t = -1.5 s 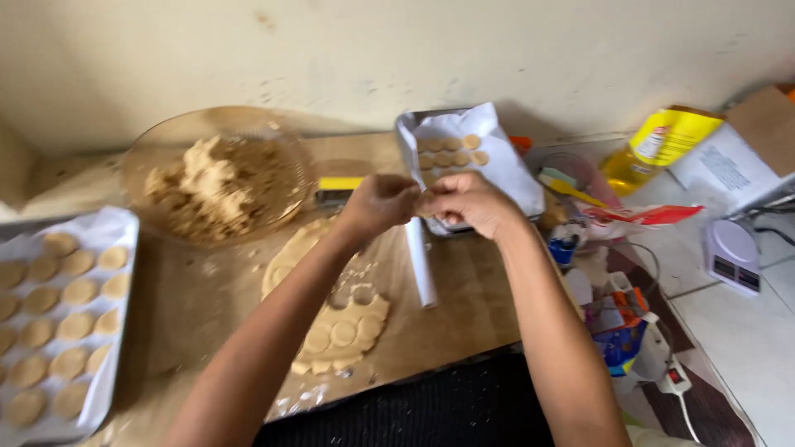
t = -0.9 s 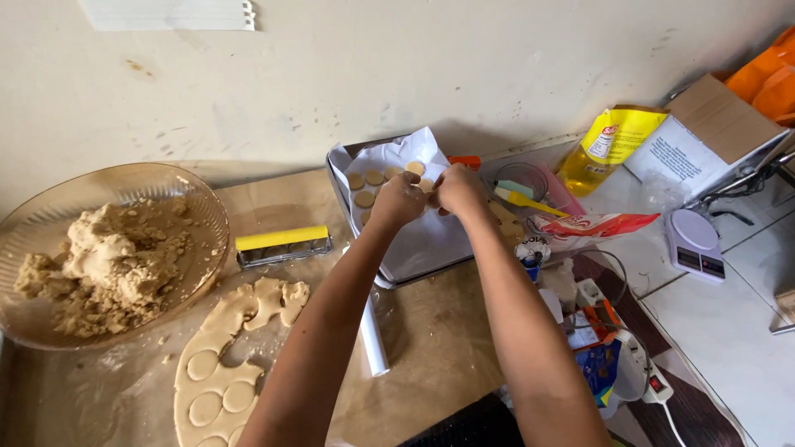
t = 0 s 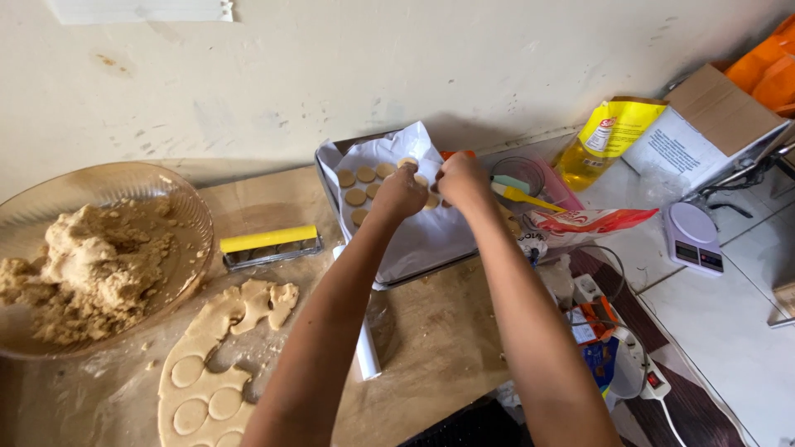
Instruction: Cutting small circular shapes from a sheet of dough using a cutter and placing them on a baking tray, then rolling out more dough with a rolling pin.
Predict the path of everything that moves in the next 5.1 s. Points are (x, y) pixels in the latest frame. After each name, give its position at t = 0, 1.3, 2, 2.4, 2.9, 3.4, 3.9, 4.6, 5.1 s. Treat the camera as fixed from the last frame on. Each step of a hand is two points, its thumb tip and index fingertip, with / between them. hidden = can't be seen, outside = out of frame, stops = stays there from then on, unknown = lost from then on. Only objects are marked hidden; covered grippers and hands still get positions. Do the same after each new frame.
round dough cookie: (225, 404) (225, 404) (225, 404) (225, 404) (225, 404) (225, 404) (225, 404) (213, 394) (213, 380)
left hand: (420, 183)/(414, 170) (209, 406)/(234, 388) (206, 377)/(210, 372) (192, 381)/(206, 375) (182, 397)/(203, 389) (180, 381)/(198, 383) (180, 385)/(190, 389) (162, 385)/(190, 387) (182, 361)/(210, 342)
right hand: (439, 184)/(436, 181) (255, 417)/(229, 428) (238, 409)/(216, 408) (229, 405)/(205, 399) (252, 394)/(227, 388) (245, 401)/(221, 387) (220, 411)/(209, 394) (200, 425)/(209, 401) (194, 398)/(213, 375)

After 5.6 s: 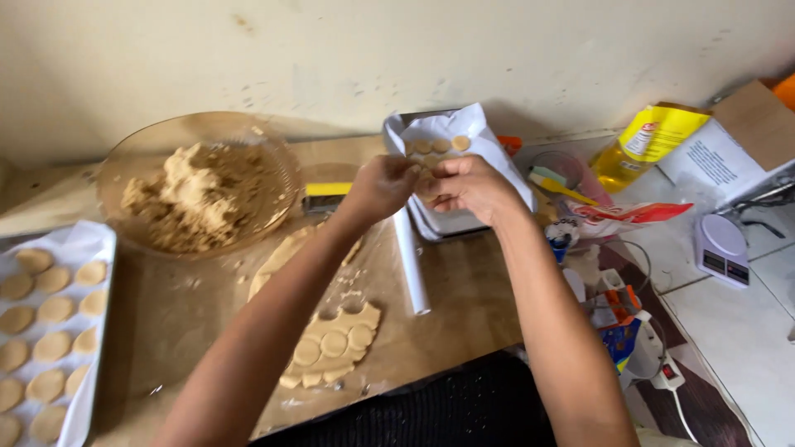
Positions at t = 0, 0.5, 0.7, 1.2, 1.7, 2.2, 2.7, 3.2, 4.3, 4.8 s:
round dough cookie: (424, 184) (432, 190) (431, 190) (431, 201) stops
left hand: (419, 171)/(420, 173) (435, 189)/(427, 180) (425, 193)/(421, 184) (418, 186)/(423, 182) (313, 257)/(323, 254) (271, 307)/(289, 303) (264, 307)/(272, 306) (259, 315)/(260, 308) (251, 322)/(253, 317) (250, 323)/(254, 314)
right hand: (416, 190)/(421, 179) (426, 202)/(428, 191) (427, 201)/(426, 193) (437, 194)/(433, 185) (354, 235)/(343, 220) (304, 311)/(298, 311) (306, 309)/(295, 310) (300, 309)/(289, 310) (291, 319)/(288, 317) (263, 342)/(273, 327)

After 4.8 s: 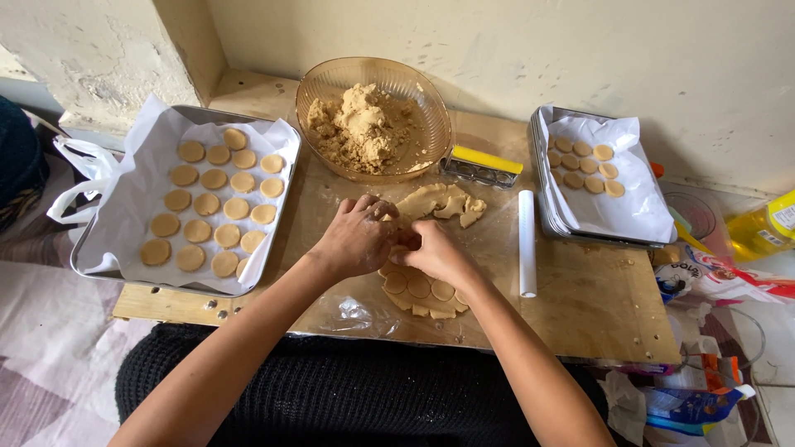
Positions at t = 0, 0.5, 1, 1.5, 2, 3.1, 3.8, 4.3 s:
round dough cookie: (395, 248) (400, 247) (478, 204) (600, 186) (595, 183) hidden (585, 202) (585, 202)
left hand: (386, 246)/(388, 240) (387, 248)/(393, 240) (486, 200)/(488, 194) (604, 171)/(608, 170) (602, 195)/(592, 173) (534, 182)/(537, 175) (444, 278)/(453, 274) (450, 272)/(457, 273)
right hand: (394, 264)/(402, 256) (400, 255)/(401, 247) (480, 211)/(481, 197) (604, 185)/(610, 183) (588, 193)/(588, 189) (575, 178)/(575, 164) (501, 280)/(473, 268) (481, 287)/(471, 274)

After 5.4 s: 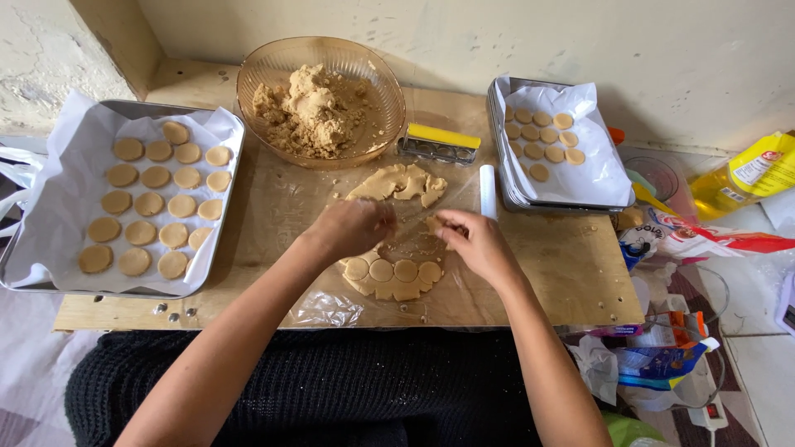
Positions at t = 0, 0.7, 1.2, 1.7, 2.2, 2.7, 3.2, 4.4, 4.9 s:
round dough cookie: (405, 271) (405, 271) (405, 271) (405, 271) (404, 272) (404, 270) (452, 214) (570, 152) (575, 162)
left hand: (386, 231)/(397, 227) (385, 255)/(391, 251) (382, 273)/(388, 273) (389, 271)/(389, 265) (388, 256)/(386, 254) (385, 255)/(387, 254) (458, 214)/(453, 204) (574, 158)/(568, 140) (573, 153)/(578, 136)
right hand: (437, 232)/(434, 217) (422, 265)/(408, 256) (422, 275)/(405, 261) (409, 279)/(403, 262) (405, 284)/(404, 272) (405, 278)/(404, 266) (452, 220)/(450, 204) (560, 169)/(562, 163) (580, 164)/(575, 155)

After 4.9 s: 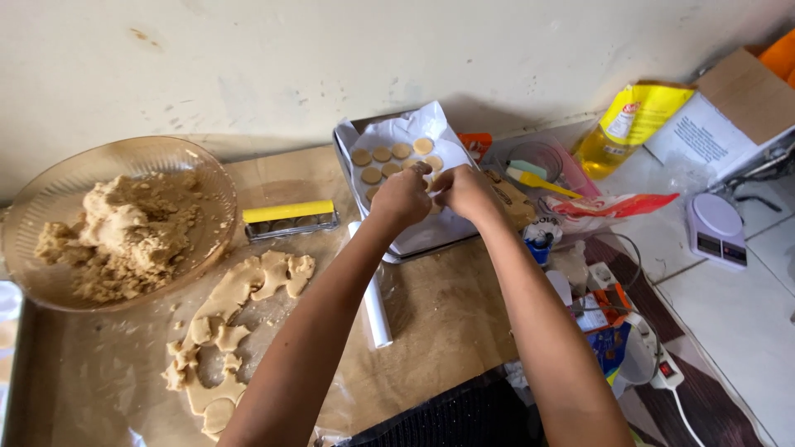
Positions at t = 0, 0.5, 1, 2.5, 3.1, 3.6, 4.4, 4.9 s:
round dough cookie: (220, 415) (220, 415) (220, 415) (220, 415) (235, 405) (246, 393) (239, 365) (254, 336)
left hand: (425, 192)/(428, 170) (284, 247)/(300, 230) (196, 410)/(219, 348) (179, 421)/(190, 414) (177, 427)/(190, 415) (182, 419)/(193, 412) (198, 376)/(220, 351) (253, 348)/(250, 324)
right hand: (436, 201)/(430, 191) (313, 263)/(301, 250) (242, 403)/(248, 405) (250, 410)/(247, 413) (250, 429)/(267, 407) (260, 414)/(266, 402) (232, 386)/(227, 365) (267, 352)/(256, 316)

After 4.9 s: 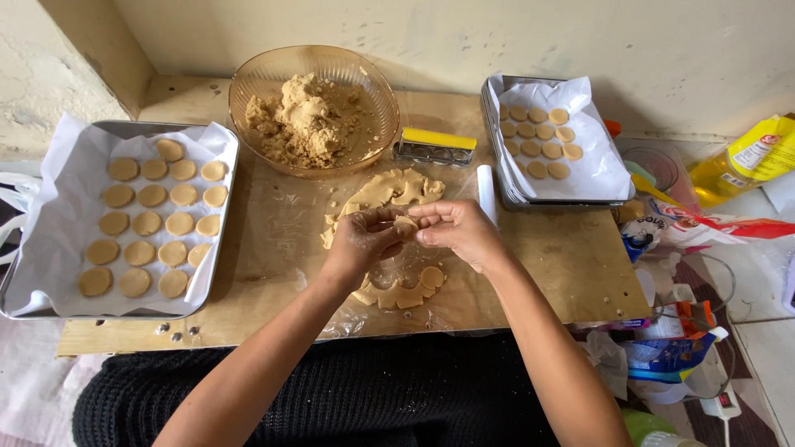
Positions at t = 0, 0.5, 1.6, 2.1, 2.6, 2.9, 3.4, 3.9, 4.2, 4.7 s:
round dough cookie: (405, 226) (412, 219) (599, 157) (580, 164) (586, 164) (593, 169) (589, 168) stops
small jagged dough scrap: (444, 227) (444, 227) (444, 227) (444, 227) (444, 227) (444, 227) (444, 227) (428, 228) (418, 229) (401, 230)
left hand: (413, 230)/(405, 215) (420, 224)/(413, 203) (601, 146)/(589, 143) (569, 142)/(572, 136) (575, 147)/(575, 140) (586, 150)/(585, 140) (553, 115)/(567, 102) (357, 226)/(346, 189) (379, 235)/(364, 200) (391, 191)/(373, 166)
right hand: (417, 239)/(412, 210) (439, 214)/(432, 194) (607, 155)/(612, 148) (585, 162)/(590, 154) (607, 154)/(601, 148) (597, 158)/(593, 148) (587, 129)/(585, 107) (424, 228)/(440, 200) (428, 238)/(418, 226) (410, 184)/(418, 164)

